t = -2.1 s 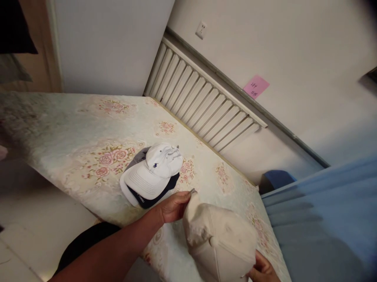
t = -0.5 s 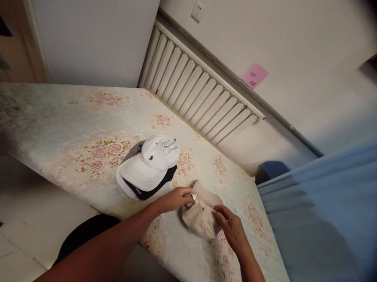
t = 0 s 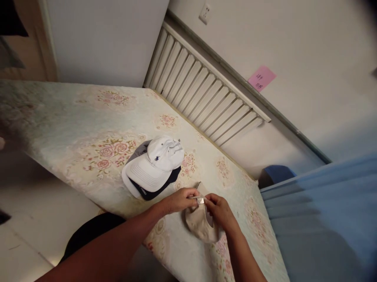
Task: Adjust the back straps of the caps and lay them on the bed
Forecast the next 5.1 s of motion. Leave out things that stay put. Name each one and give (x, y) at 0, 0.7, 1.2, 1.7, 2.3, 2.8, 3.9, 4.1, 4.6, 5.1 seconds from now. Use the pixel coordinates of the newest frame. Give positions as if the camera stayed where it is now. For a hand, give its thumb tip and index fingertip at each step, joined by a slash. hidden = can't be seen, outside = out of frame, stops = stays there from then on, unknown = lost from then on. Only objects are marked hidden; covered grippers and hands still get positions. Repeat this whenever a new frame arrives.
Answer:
beige baseball cap: (202, 217) (201, 220) (201, 221) (202, 219) (207, 220) (208, 220) (209, 218) (209, 218) (209, 222) (209, 223)
left hand: (201, 202)/(198, 203) (198, 204)/(198, 200) (199, 210)/(202, 201) (198, 205)/(201, 199) (199, 206)/(201, 199) (197, 207)/(202, 199) (193, 204)/(199, 199) (195, 205)/(199, 198) (199, 209)/(201, 204) (199, 210)/(202, 207)
right hand: (204, 199)/(204, 205) (205, 200)/(207, 209) (203, 201)/(206, 213) (211, 197)/(207, 202) (218, 202)/(219, 209) (219, 202)/(218, 207) (236, 202)/(234, 203) (229, 203)/(229, 205) (216, 208)/(216, 213) (211, 209)/(211, 214)

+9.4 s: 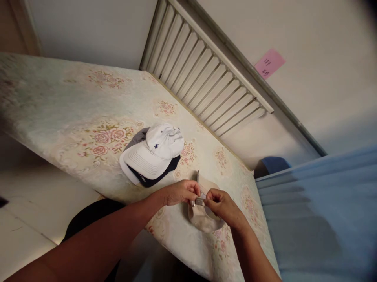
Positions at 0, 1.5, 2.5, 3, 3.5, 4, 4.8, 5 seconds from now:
right hand: (205, 200)/(210, 205) (203, 201)/(205, 207) (203, 200)/(205, 202) (204, 200)/(205, 202) (205, 200)/(204, 202) (203, 202)/(201, 202) (203, 203)/(202, 198) (205, 204)/(202, 198)

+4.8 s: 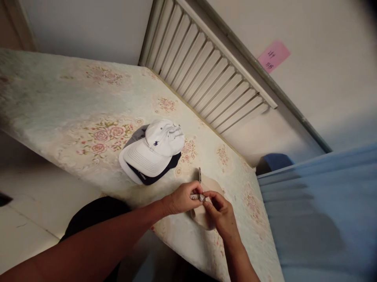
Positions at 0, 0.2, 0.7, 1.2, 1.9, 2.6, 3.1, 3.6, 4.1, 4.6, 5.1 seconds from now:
beige baseball cap: (204, 208) (206, 210) (212, 210) (227, 225) (230, 250) (224, 243) (223, 244) (223, 241) stops
left hand: (202, 203)/(202, 197) (200, 203)/(202, 198) (200, 208)/(202, 203) (215, 217)/(220, 212) (220, 247)/(223, 242) (206, 249)/(214, 242) (207, 249)/(214, 243) (207, 250)/(213, 245) (208, 253)/(214, 249) (206, 256)/(211, 245) (205, 258)/(213, 250)
right hand: (204, 201)/(203, 196) (206, 203)/(203, 196) (215, 214)/(211, 219) (256, 241)/(248, 248) (239, 260)/(233, 269) (223, 254)/(220, 266) (221, 255)/(218, 268) (220, 255)/(217, 267) (219, 255)/(213, 259) stops

